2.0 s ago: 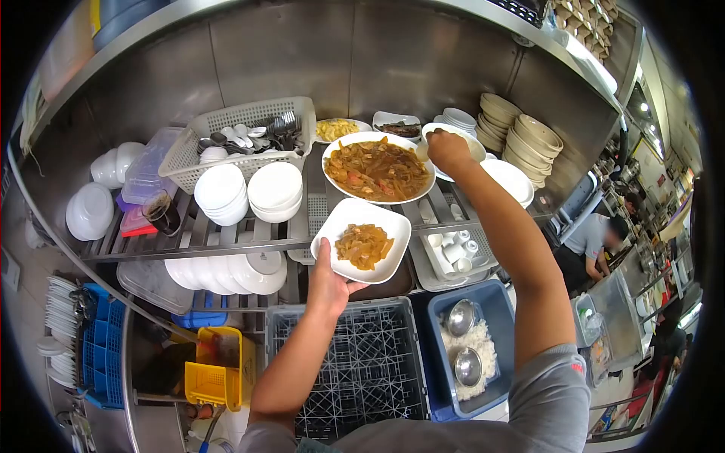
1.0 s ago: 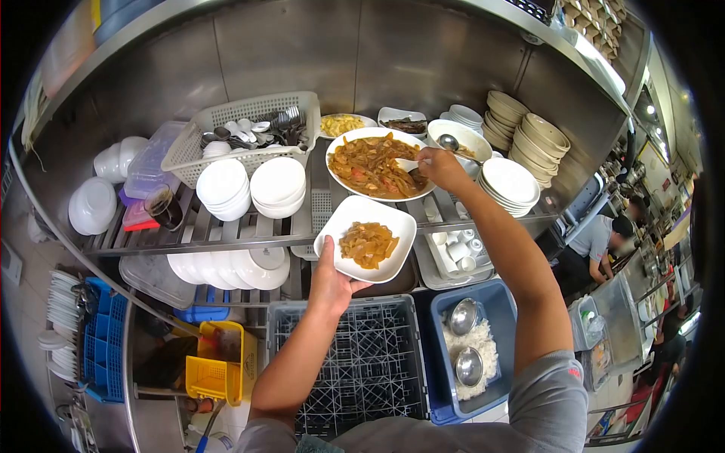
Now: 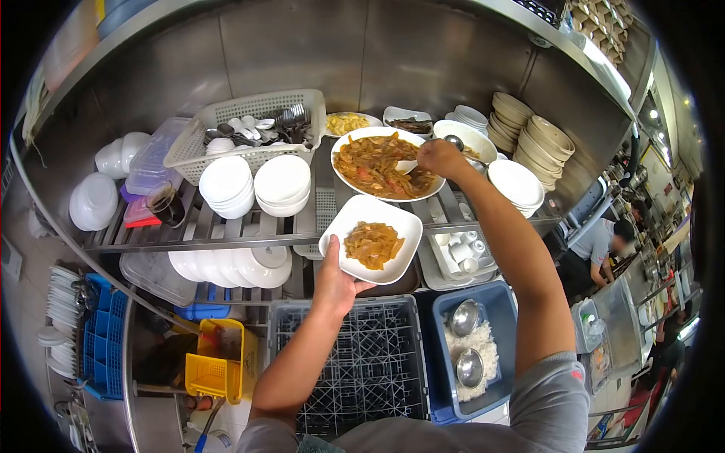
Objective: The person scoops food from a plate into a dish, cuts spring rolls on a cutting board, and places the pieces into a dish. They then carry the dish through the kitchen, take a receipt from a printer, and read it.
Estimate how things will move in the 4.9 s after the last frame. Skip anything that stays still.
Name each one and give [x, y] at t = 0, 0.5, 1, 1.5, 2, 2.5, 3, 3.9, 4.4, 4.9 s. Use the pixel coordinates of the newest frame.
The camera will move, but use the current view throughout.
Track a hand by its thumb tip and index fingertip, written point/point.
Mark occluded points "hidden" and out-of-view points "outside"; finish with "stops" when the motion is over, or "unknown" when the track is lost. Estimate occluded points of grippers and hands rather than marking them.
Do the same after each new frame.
white square dish of stew: [372, 239] [371, 240] [370, 239] [371, 239] [370, 240] [370, 240] [369, 243] [353, 249] stops
white serving spoon: [409, 165] [399, 162] [390, 162] [394, 153] [403, 155] [380, 207] [421, 166] [395, 165] [389, 175] [390, 167]
left hand: [334, 236]/[355, 234] [333, 236]/[354, 236] [332, 235]/[353, 234] [332, 236]/[352, 235] [332, 237]/[354, 234] [331, 237]/[354, 234] [329, 241]/[353, 237] [312, 249]/[335, 243] stops
right hand: [422, 158]/[424, 158] [409, 155]/[411, 158] [395, 159]/[395, 160] [401, 152]/[399, 153] [420, 155]/[414, 152] [417, 209]/[407, 201] [441, 159]/[439, 156] [411, 157]/[411, 156] [410, 161]/[411, 163] [403, 155]/[408, 155]

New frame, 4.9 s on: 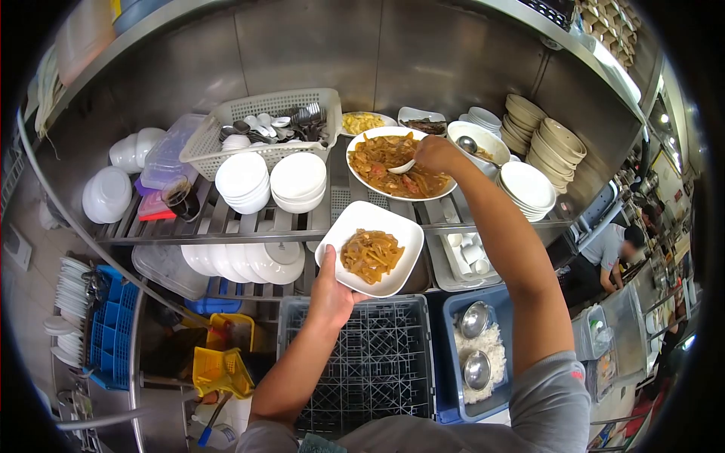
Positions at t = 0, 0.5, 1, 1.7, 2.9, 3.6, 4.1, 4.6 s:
white square dish of stew: [370, 249] [369, 252] [365, 252] [370, 249] [383, 264] [381, 294] [370, 356] [457, 405]
white serving spoon: [403, 166] [397, 158] [396, 153] [405, 141] [396, 247] [450, 172] [440, 182] [493, 215]
left hand: [327, 248]/[350, 243] [327, 250]/[348, 245] [322, 252]/[343, 246] [329, 247]/[352, 242] [340, 256]/[366, 251] [337, 289]/[364, 282] [331, 350]/[353, 341] [442, 396]/[455, 390]
right hand: [417, 155]/[422, 155] [407, 150]/[411, 152] [405, 149]/[406, 150] [418, 143]/[418, 143] [439, 252]/[425, 244] [476, 181]/[476, 169] [454, 196]/[464, 183] [507, 407]/[506, 404]

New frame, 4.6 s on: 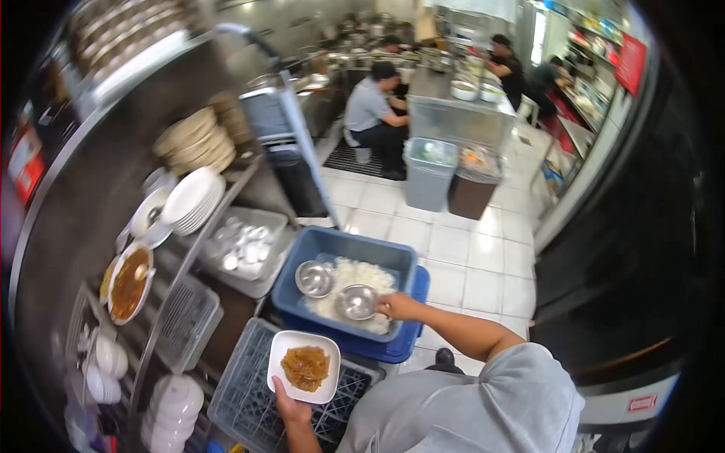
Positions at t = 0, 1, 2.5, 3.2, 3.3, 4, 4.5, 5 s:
white square dish of stew: [304, 367] [526, 211] [543, 122] [566, 110] [567, 109] [554, 94] [550, 95] [532, 80]
left hand: [274, 377]/[289, 360] [511, 199]/[516, 207] [521, 116]/[520, 121] [544, 100]/[543, 101] [536, 107]/[533, 109] [522, 103]/[520, 106] [537, 95]/[536, 97] [530, 92]/[528, 95]
right hand: [376, 309]/[377, 306] [551, 252]/[544, 257] [550, 130]/[547, 131] [570, 114]/[569, 115] [571, 112]/[570, 114] [557, 97]/[556, 98] [554, 97]/[553, 98] [538, 82]/[537, 83]

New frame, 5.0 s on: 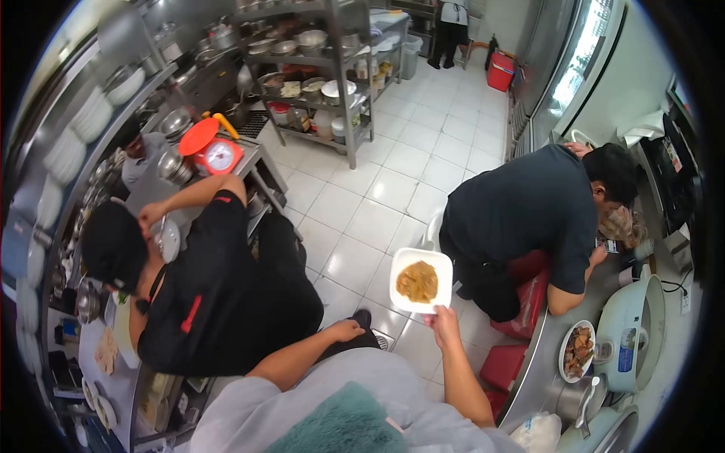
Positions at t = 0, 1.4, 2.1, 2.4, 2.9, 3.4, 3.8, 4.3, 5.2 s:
white square dish of stew: [420, 281] [436, 79] [413, 41] [396, 35] [385, 28] [378, 30] [379, 31] [378, 17] [379, 17]
lavender-blue cloth: [383, 43] [383, 43] [383, 43] [365, 34] [372, 20] stops
orange-handled knife: hidden [387, 15] [387, 15] [387, 15] [387, 15] [387, 15] [387, 15] [387, 15] [406, 9]
left hand: [364, 331]/[360, 330] [337, 160]/[334, 167] [387, 30]/[385, 29] [377, 31]/[375, 30] [383, 21]/[379, 22] [387, 18]/[384, 23] [387, 18]/[386, 20] [385, 5]/[382, 8] outside
right hand: [435, 307]/[429, 305] [447, 75]/[444, 77] [421, 36]/[419, 39] [405, 27]/[404, 30] [395, 18]/[394, 21] [393, 8]/[392, 11] outside outside outside

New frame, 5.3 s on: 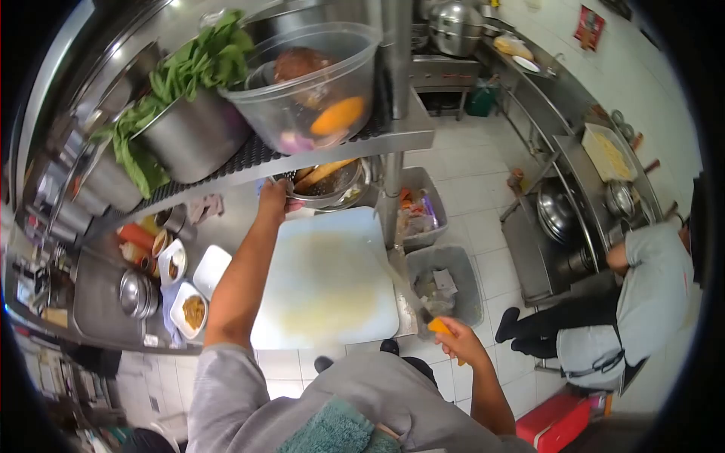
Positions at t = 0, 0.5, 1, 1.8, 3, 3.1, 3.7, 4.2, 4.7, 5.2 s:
orange-handled knife: [416, 301] [415, 287] [413, 291] [409, 306] [380, 298] [379, 298] [333, 298] [333, 302] [333, 302] [335, 308]
perforated steel colander: [322, 181] [279, 251] [242, 212] [330, 173] stops
fried spring roll: [318, 222] [313, 258] [313, 261] [321, 264] [313, 277] stops
fried spring roll: [326, 227] [314, 267] [316, 276] [320, 279] [315, 290] stops
fried spring roll: [324, 171] [307, 278] [305, 289] [315, 291] [316, 302] [316, 302] [310, 305] stops
left hand: [285, 182]/[286, 176] [248, 249]/[241, 220] [214, 234]/[208, 224] [303, 303]/[317, 264] [273, 298]/[270, 282] [271, 298]/[271, 282] [271, 276]/[280, 260] [281, 278]/[292, 265] [282, 281]/[293, 266] [285, 285]/[292, 267]
right hand: [438, 336]/[437, 320] [436, 323]/[433, 308] [427, 330]/[427, 315] [410, 350]/[412, 336] [378, 338]/[382, 323] [378, 339]/[382, 323] [328, 334]/[336, 325] [323, 336]/[333, 328] stops

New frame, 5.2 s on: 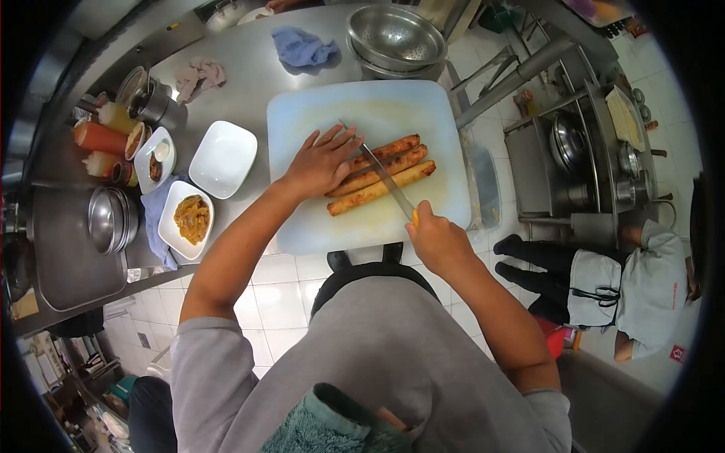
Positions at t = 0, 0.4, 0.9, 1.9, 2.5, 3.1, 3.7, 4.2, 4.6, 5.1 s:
orange-handled knife: [398, 195] [394, 192] [385, 187] [458, 196] [452, 186] [432, 188] [418, 177] [436, 188] [398, 206] [374, 214]
fried spring roll: [382, 188] [382, 188] [382, 188] [394, 181] [395, 178] [382, 185] stops
left hand: [346, 163]/[358, 139] [349, 159]/[356, 136] [344, 151]/[351, 129] [412, 195]/[411, 140] [409, 170]/[396, 125] [375, 151]/[395, 125] [374, 142]/[383, 121] [366, 205]/[356, 148] [351, 203]/[344, 158] [312, 171]/[333, 149]
right hand: [412, 229]/[425, 220] [408, 227]/[423, 220] [395, 219]/[408, 214] [463, 235]/[473, 231] [457, 221]/[471, 215] [443, 223]/[457, 216] [427, 211]/[440, 202] [446, 227]/[461, 220] [410, 246]/[427, 237] [387, 253]/[405, 245]

